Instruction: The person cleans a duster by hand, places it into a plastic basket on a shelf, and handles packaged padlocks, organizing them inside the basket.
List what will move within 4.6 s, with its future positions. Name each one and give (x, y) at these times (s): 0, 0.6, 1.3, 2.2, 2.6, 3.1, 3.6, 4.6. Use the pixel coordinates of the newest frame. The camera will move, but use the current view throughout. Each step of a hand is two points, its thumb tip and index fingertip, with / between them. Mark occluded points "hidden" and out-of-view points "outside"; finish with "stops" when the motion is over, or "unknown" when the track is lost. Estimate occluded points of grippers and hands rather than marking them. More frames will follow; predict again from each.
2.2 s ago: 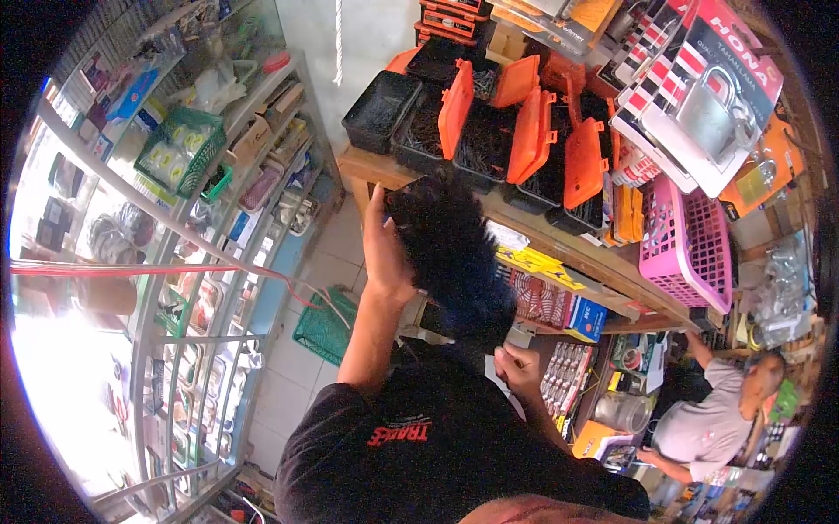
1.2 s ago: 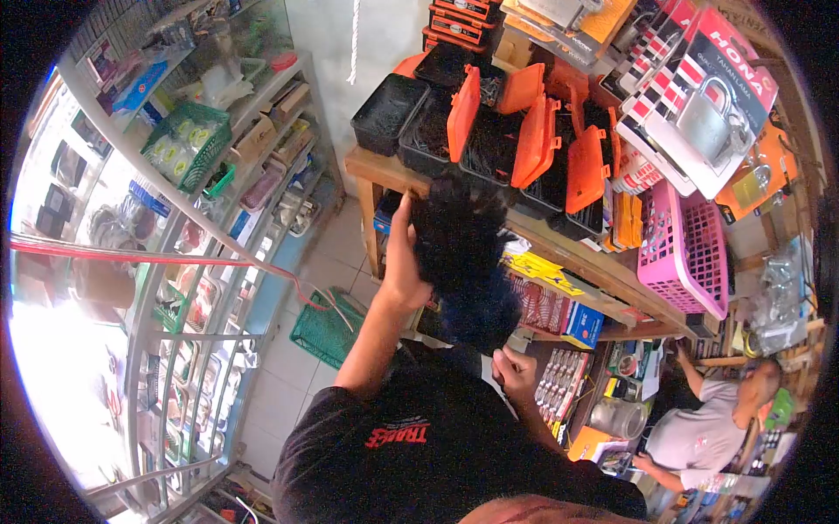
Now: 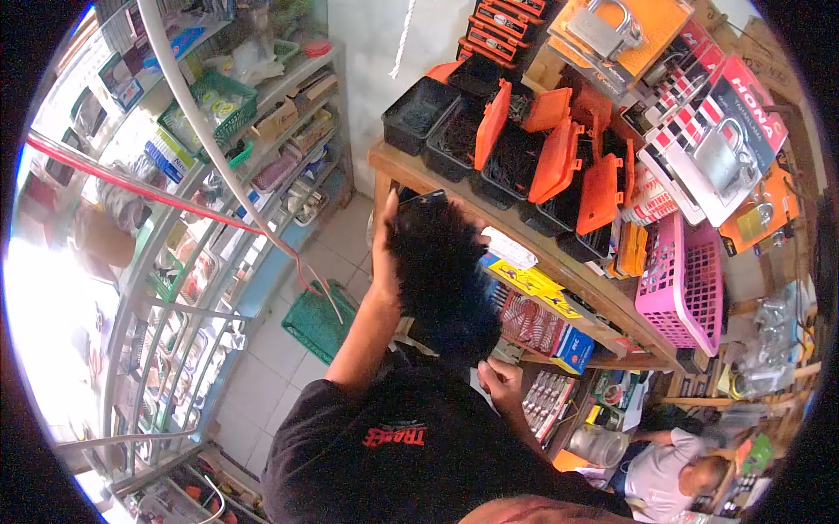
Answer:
black feather duster with pink handle: (442, 282) (441, 279) (441, 295) (453, 291) (467, 272) (440, 268) (434, 270) (447, 276)
brass padlock in dark blue pack: (419, 204) (417, 197) (406, 209) (406, 212) (397, 209) (385, 205) (374, 201) (392, 213)
left hand: (388, 194)/(455, 198) (379, 192)/(445, 190) (365, 185)/(426, 177) (371, 184)/(427, 181) (409, 211)/(460, 203) (367, 206)/(423, 189) (345, 191)/(402, 187) (363, 195)/(420, 194)

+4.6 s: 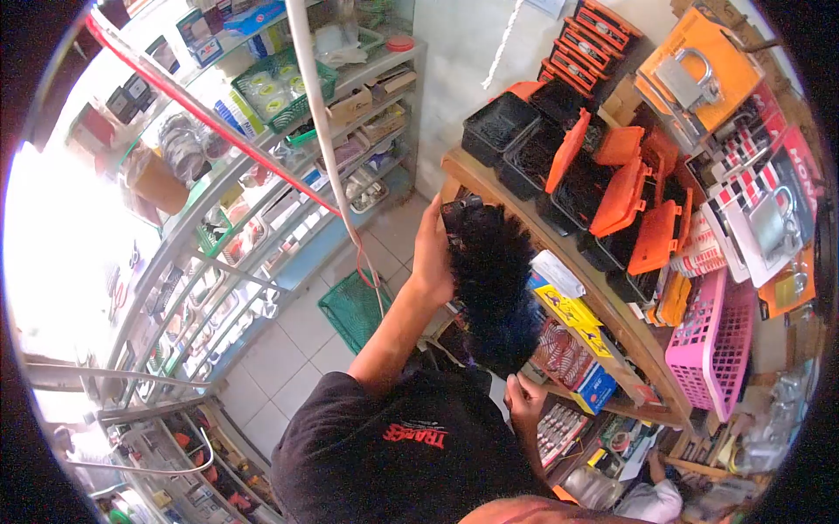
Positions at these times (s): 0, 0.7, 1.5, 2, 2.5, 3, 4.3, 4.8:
black feather duster with pink handle: (496, 291) (518, 287) (483, 293) (499, 289) (471, 304) (486, 299) (746, 362) (768, 374)
brass padlock in dark blue pack: (460, 219) (450, 228) (452, 226) (464, 239) (475, 228) hidden (532, 285) (595, 324)
left hand: (436, 195)/(491, 205) (434, 202)/(462, 206) (433, 209)/(495, 205) (453, 219)/(504, 223) (442, 222)/(506, 239) (469, 232)/(528, 239) (549, 274)/(549, 275) (626, 317)/(624, 317)
right hand: (511, 379)/(514, 395) (524, 380)/(530, 398) (509, 376)/(512, 393) (508, 376)/(507, 393) (492, 386)/(490, 385) (516, 376)/(514, 392) (711, 410)/(739, 381) (747, 399)/(764, 383)

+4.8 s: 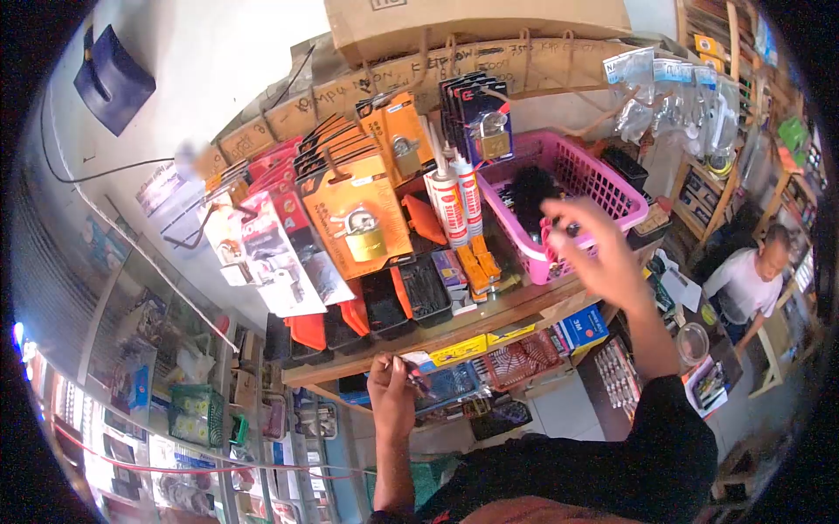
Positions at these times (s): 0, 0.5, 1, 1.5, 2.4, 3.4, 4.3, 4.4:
black feather duster with pink handle: (537, 206) (562, 217) (593, 233) (593, 233) (539, 181) (544, 192) (527, 202) (526, 199)
brass padlock in dark blue pack: (412, 376) (568, 199) (581, 170) (490, 133) stops
brass padlock in dark blue pack: hidden hidden hidden hidden hidden (573, 210) (498, 344) (490, 355)
left hand: (400, 362)/(402, 362) (551, 203)/(543, 184) (570, 175)/(558, 152) (546, 233)/(503, 193) (574, 272)/(569, 233) (569, 280)/(557, 242) (490, 330)/(522, 323) (480, 342)/(512, 338)
right hand: (557, 243)/(555, 207) (589, 222)/(574, 206) (602, 181)/(585, 177) (514, 143)/(512, 157) (536, 205)/(533, 214) (576, 194)/(581, 194) (536, 231)/(528, 229) (528, 225)/(527, 233)

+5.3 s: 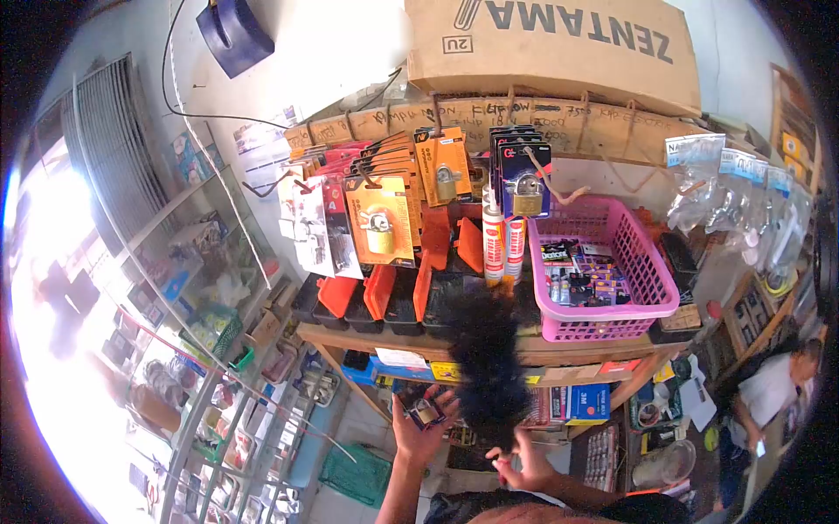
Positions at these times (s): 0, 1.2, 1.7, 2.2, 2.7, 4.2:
black feather duster with pink handle: (488, 364) (394, 445) (413, 456) (425, 460) (431, 465) (440, 449)
brass padlock in dark blue pack: (422, 407) hidden hidden (333, 434) (348, 427) hidden
left hand: (393, 397)/(430, 386) (342, 430)/(366, 414) (314, 431)/(346, 418) (314, 427)/(342, 415) (322, 425)/(362, 409) (388, 429)/(425, 407)
right hand: (497, 465)/(507, 427) (444, 489)/(445, 481) (435, 508)/(442, 518) (450, 504)/(458, 513) (477, 506)/(477, 483) (517, 503)/(516, 503)

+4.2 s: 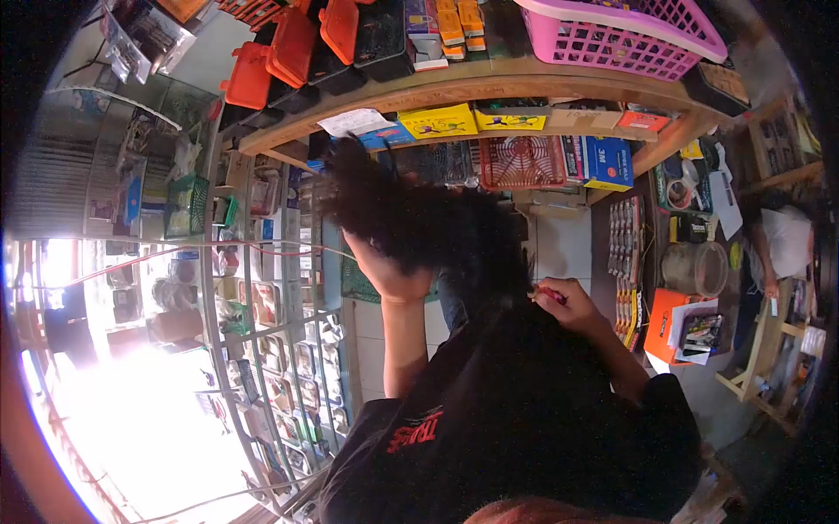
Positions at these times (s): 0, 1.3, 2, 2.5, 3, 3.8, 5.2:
black feather duster with pink handle: (433, 229) (462, 235) (458, 238) (450, 237) (446, 244) (439, 231) (429, 274)
brass padlock in dark blue pack: hidden (365, 219) (352, 237) (348, 239) (332, 234) hidden (351, 230)
left hand: (330, 225)/(373, 176) (329, 218)/(394, 165) (320, 229)/(410, 174) (304, 249)/(355, 179) (296, 246)/(362, 182) (300, 229)/(354, 163) (305, 246)/(359, 181)
right hand: (538, 300)/(537, 298) (555, 308)/(563, 312) (557, 311)/(564, 313) (551, 310)/(541, 296) (548, 307)/(545, 287) (555, 308)/(552, 315) (552, 316)/(556, 323)

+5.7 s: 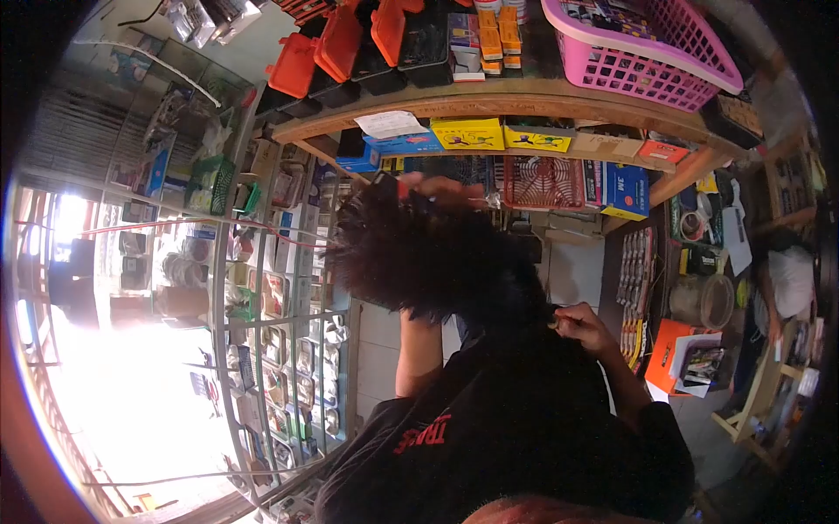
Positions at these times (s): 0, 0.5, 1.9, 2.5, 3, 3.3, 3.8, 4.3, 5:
black feather duster with pink handle: (439, 259) (445, 275) (441, 274) (438, 267) (444, 258) (434, 257) (425, 265) (416, 271) (421, 271)
brass padlock in dark blue pack: (400, 199) (369, 209) (350, 208) hidden hidden hidden hidden hidden hidden
left hand: (393, 209)/(414, 172) (369, 197)/(393, 167) (335, 225)/(382, 181) (342, 230)/(396, 187) (341, 234)/(390, 188) (342, 233)/(385, 194) (339, 250)/(381, 202) (334, 248)/(370, 204) (328, 259)/(375, 220)
right hand: (560, 328)/(554, 324) (555, 329)/(560, 333) (559, 311)/(559, 337) (567, 314)/(570, 336) (569, 309)/(570, 329) (563, 309)/(565, 331) (552, 308)/(554, 332) (548, 314)/(548, 337) (552, 320)/(556, 341)

